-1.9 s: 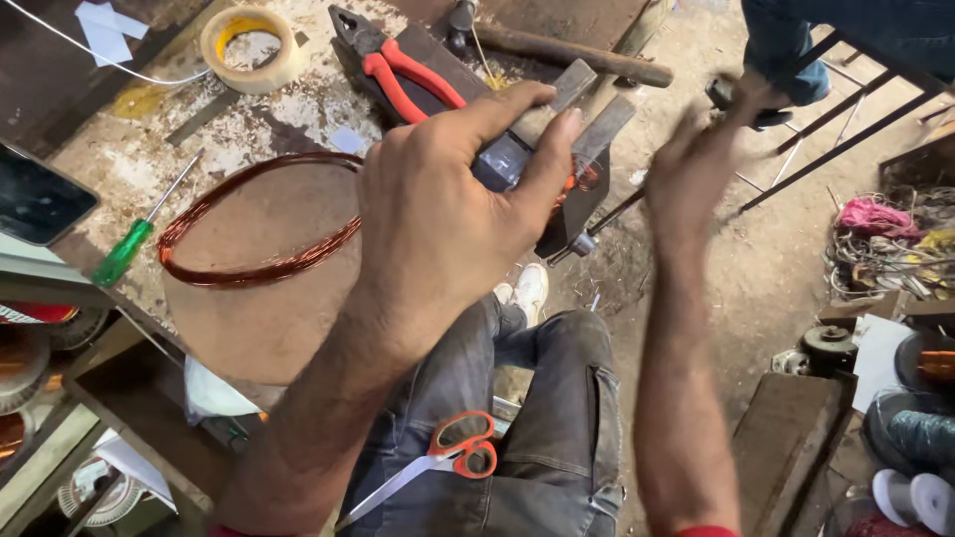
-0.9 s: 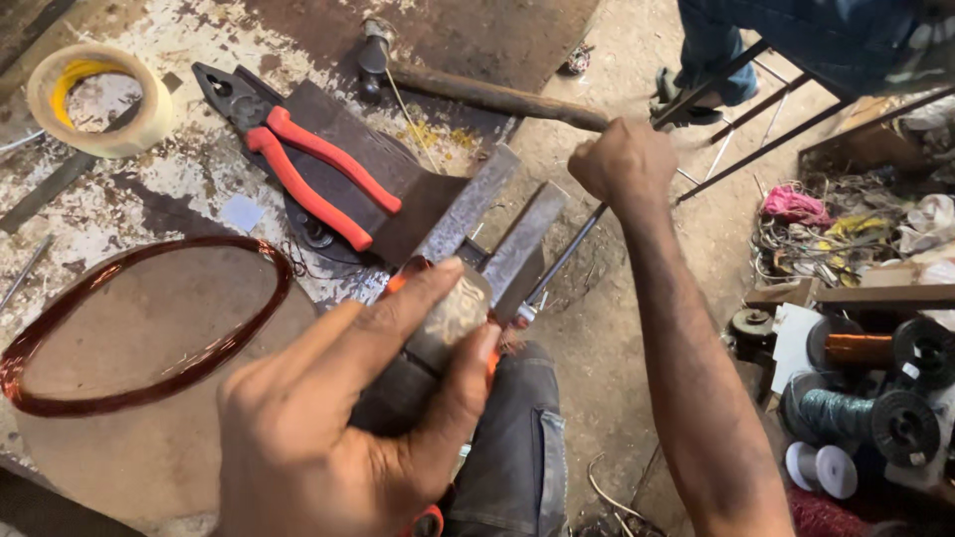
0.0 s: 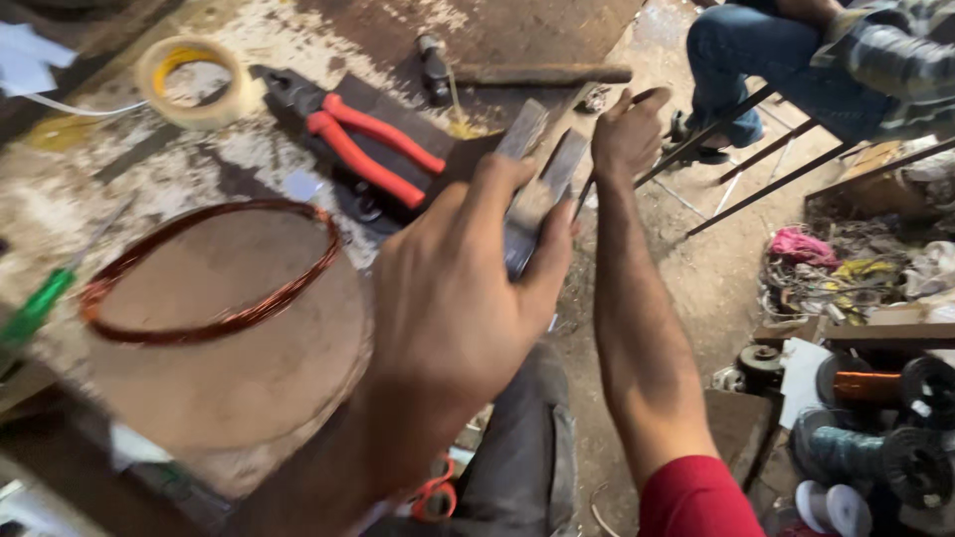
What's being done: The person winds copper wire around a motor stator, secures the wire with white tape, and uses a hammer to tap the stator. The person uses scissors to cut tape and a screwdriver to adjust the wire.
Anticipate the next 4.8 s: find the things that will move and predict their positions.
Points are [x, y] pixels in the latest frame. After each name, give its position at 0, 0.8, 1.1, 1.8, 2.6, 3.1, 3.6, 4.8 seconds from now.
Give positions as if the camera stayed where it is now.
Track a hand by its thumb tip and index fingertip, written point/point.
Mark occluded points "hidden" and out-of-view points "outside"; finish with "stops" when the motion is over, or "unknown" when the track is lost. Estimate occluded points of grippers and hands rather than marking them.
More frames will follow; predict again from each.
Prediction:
motor stator with copper windings: [510, 239] [490, 265] stops
metal vise handle rod: [585, 194] hidden hidden [598, 179] stops
left hand: [575, 217]/[530, 171] [421, 299]/[428, 148] [397, 275]/[434, 163] [405, 240]/[393, 198] [450, 345]/[429, 227] [450, 345]/[363, 202] [454, 330]/[358, 316] [459, 253]/[446, 178]
right hand: [626, 74]/[654, 80] [546, 356]/[551, 336] [572, 329]/[590, 309] [517, 338]/[524, 327] [539, 302]/[535, 290] [478, 360]/[519, 316] [470, 329]/[509, 327] [543, 304]/[569, 285]

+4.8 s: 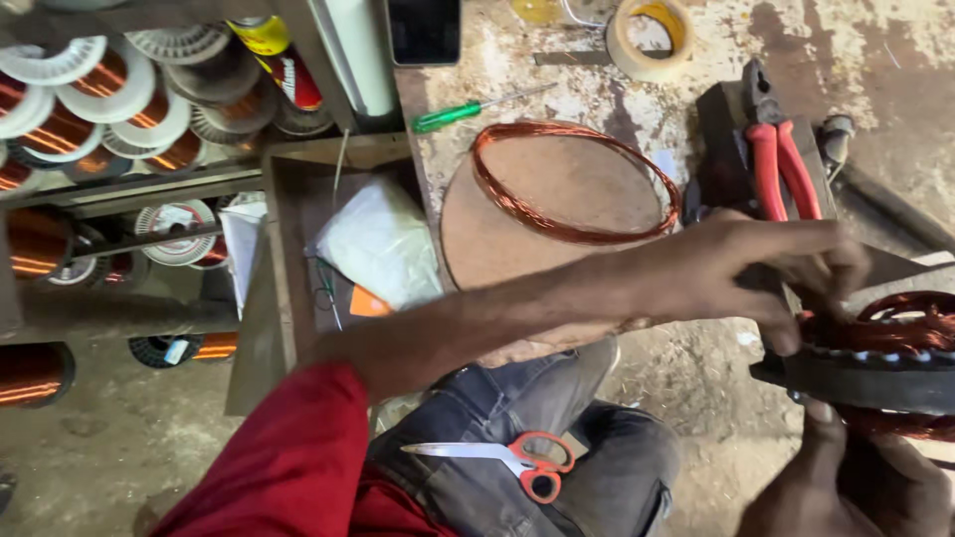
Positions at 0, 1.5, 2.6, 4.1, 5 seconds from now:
green-handled screwdriver: [477, 107] [758, 383] [861, 462] [660, 416] [680, 272]
left hand: [795, 327]/[849, 264] [859, 388]/[850, 264] [850, 387]/[868, 277] outside [627, 150]/[629, 131]
right hand: [824, 424]/[868, 428] [801, 473]/[853, 445] [888, 501]/[921, 472] [656, 428]/[672, 403] [594, 382]/[623, 350]

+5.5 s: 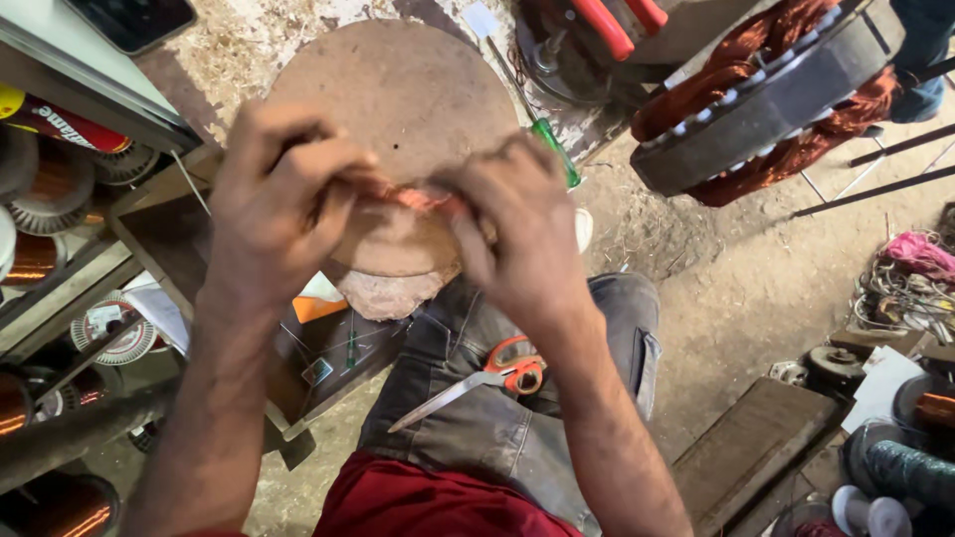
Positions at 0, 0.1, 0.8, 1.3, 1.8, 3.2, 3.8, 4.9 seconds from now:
copper wire coil: [406, 194] [373, 239] [618, 404] [604, 394] [596, 392] [689, 304] [730, 313] [710, 329]
left hand: [383, 186]/[360, 162] [333, 156]/[314, 151] [655, 259]/[614, 255] [606, 301]/[595, 303] [586, 280]/[572, 273] [584, 291]/[593, 318] [619, 298]/[626, 330] [617, 282]/[604, 303]
right hand: [444, 204]/[437, 178] [427, 299]/[424, 293] outside outside outside [739, 373]/[676, 317] [555, 422]/[544, 399] [564, 331]/[627, 257]

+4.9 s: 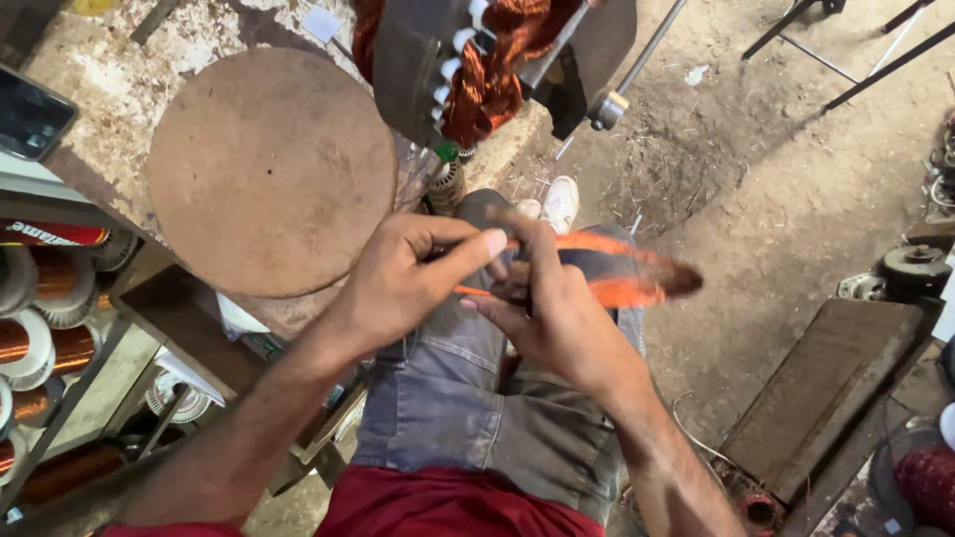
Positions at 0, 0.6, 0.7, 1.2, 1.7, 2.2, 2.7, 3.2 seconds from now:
copper wire coil: [589, 268] [687, 139] [682, 139] [676, 140] [646, 127] [624, 150] stops
left hand: [490, 244]/[498, 268] [383, 78]/[376, 64] [407, 93]/[388, 58] [376, 47]/[374, 49] [366, 78]/[380, 68] [453, 30]/outside [378, 202]/[372, 179] [400, 243]/[401, 235]
right hand: [470, 306]/[508, 215] [529, 109]/[594, 5] [527, 102]/[599, 9] [530, 118]/[516, 89] [529, 118]/[520, 95] [528, 165]/[512, 123] [641, 392]/[648, 375] [571, 389]/[577, 372]

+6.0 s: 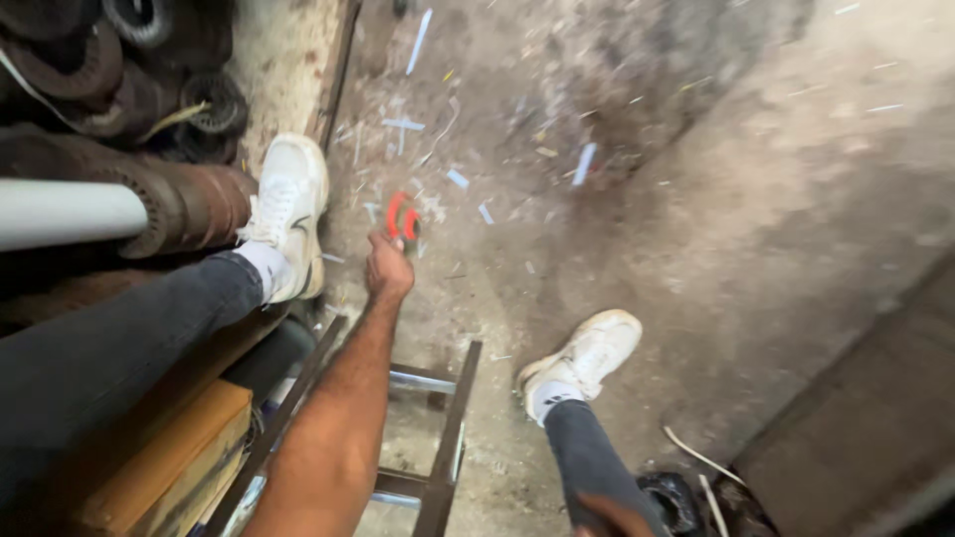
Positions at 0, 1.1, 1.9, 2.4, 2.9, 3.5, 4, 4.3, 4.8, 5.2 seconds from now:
orange-handled scissors: [400, 227] outside outside outside outside outside outside outside outside outside
left hand: [404, 236]/[379, 226] outside unknown
right hand: [579, 492]/[585, 469] outside outside outside outside outside outside outside outside outside

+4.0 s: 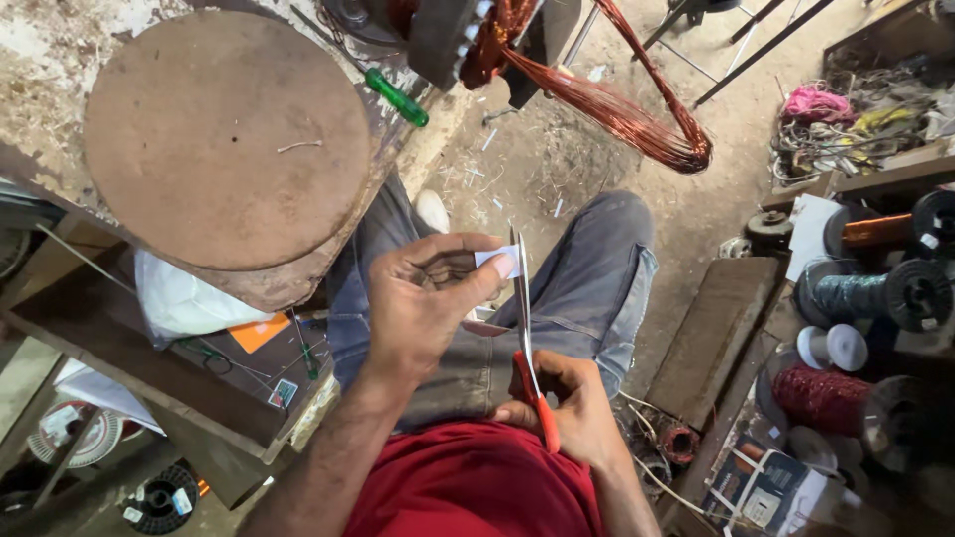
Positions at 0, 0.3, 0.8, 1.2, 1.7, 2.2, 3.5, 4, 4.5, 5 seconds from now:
orange-handled scissors: [527, 355] [540, 346] [518, 322] [538, 324] [450, 295] [327, 143] stops
small white piece of insulation paper: [498, 263] [495, 254] [508, 234] [513, 230] [455, 228] [378, 282] [513, 332] [543, 288] [595, 249] [574, 257]
left hand: [500, 266]/[496, 241] [501, 261]/[503, 225] [499, 250]/[495, 216] [507, 246]/[506, 213] [436, 237]/[434, 208] [359, 277]/[351, 266] [506, 323]/[519, 310] [539, 291]/[543, 270] [582, 244]/[590, 234] [561, 257]/[562, 240]
right hand: [495, 415]/[522, 398] [501, 396]/[520, 382] [487, 388]/[504, 360] [503, 376]/[518, 351] [459, 326]/[462, 311] [403, 282]/[393, 258] [527, 343]/[523, 321] [544, 309]/[553, 281] [590, 264]/[601, 241] [575, 272]/[588, 251]

